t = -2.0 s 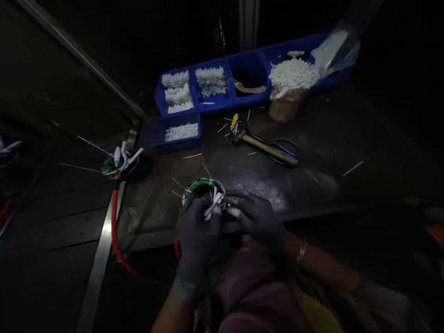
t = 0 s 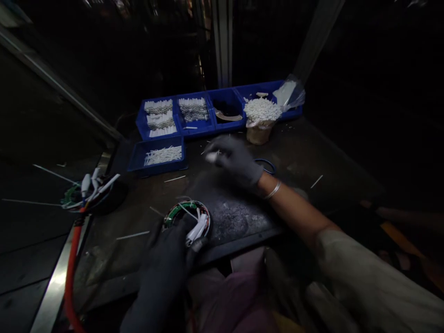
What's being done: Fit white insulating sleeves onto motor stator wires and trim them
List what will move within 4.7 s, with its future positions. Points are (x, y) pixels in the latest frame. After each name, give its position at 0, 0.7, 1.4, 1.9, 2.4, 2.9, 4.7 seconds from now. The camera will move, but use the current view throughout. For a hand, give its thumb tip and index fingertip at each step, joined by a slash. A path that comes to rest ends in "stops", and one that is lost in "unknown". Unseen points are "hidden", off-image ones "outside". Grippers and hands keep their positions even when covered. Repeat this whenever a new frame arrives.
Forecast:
left hand: (200, 234)/(197, 220) (193, 232)/(197, 218) (195, 234)/(199, 218) (193, 232)/(178, 209) (192, 236)/(199, 224) (187, 240)/(195, 225) (198, 249)/(191, 235)
right hand: (212, 155)/(209, 155) (248, 153)/(245, 148) (260, 254)/(250, 251) (210, 238)/(205, 236) (207, 240)/(203, 234) (198, 240)/(202, 238) (296, 110)/(300, 110)

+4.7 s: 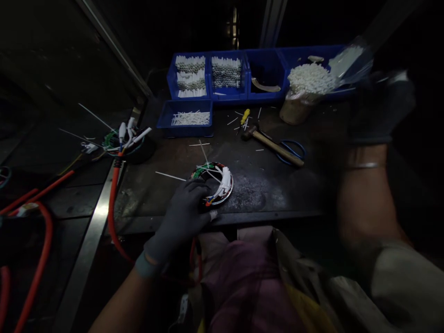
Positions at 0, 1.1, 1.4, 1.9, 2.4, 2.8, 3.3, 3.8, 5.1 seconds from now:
long thin lacing needle: hidden (224, 223) (226, 224) (221, 221) (216, 217) hidden hidden hidden hidden
left hand: (216, 209)/(212, 195) (215, 206)/(218, 184) (216, 206)/(218, 185) (216, 210)/(217, 179) (216, 210)/(217, 175) (210, 213)/(217, 193) (210, 209)/(219, 195) (209, 200)/(215, 199) (211, 212)/(209, 207)
right hand: (362, 83)/(365, 84) (243, 253)/(239, 247) (246, 254)/(243, 245) (221, 223)/(221, 217) (220, 228)/(221, 221) (221, 209)/(223, 206) (218, 204)/(215, 204) (211, 210)/(216, 212) (273, 148)/(269, 141)

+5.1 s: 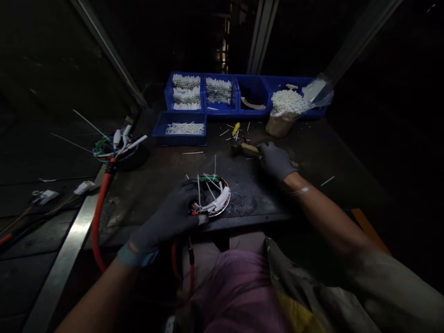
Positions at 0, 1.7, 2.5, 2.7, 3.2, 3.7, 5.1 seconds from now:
wooden-handled hammer: (258, 152) (259, 189) (289, 149) stops
blue-handled scissors: (274, 160) (274, 160) (271, 160) (271, 166) (259, 198) (254, 196) (240, 176)
left hand: (207, 215)/(205, 211) (207, 216)/(213, 199) (222, 185)/(220, 188) (221, 186)/(220, 188) (210, 193)/(212, 190) (214, 188)/(215, 186) (215, 166)/(218, 163)
right hand: (262, 156)/(259, 151) (254, 195)/(245, 193) (279, 164)/(278, 161) (277, 172)/(278, 168) (259, 205)/(267, 199) (260, 205)/(264, 197) (242, 184)/(246, 176)

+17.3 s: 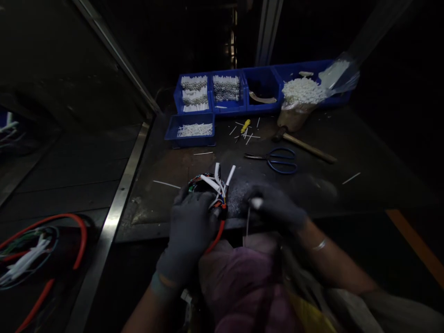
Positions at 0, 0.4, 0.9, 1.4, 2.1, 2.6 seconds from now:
long thin lacing needle: (248, 225) (239, 254) (235, 234) (240, 225) hidden hidden
left hand: (215, 209)/(218, 202) (218, 202)/(216, 198) (218, 207)/(222, 198) (217, 210)/(217, 194) (216, 210)/(213, 187) (214, 210)/(218, 201)
right hand: (250, 199)/(249, 199) (237, 241)/(236, 240) (237, 217)/(237, 216) (269, 241)/(260, 241) (230, 224)/(222, 222) (221, 214)/(221, 212)

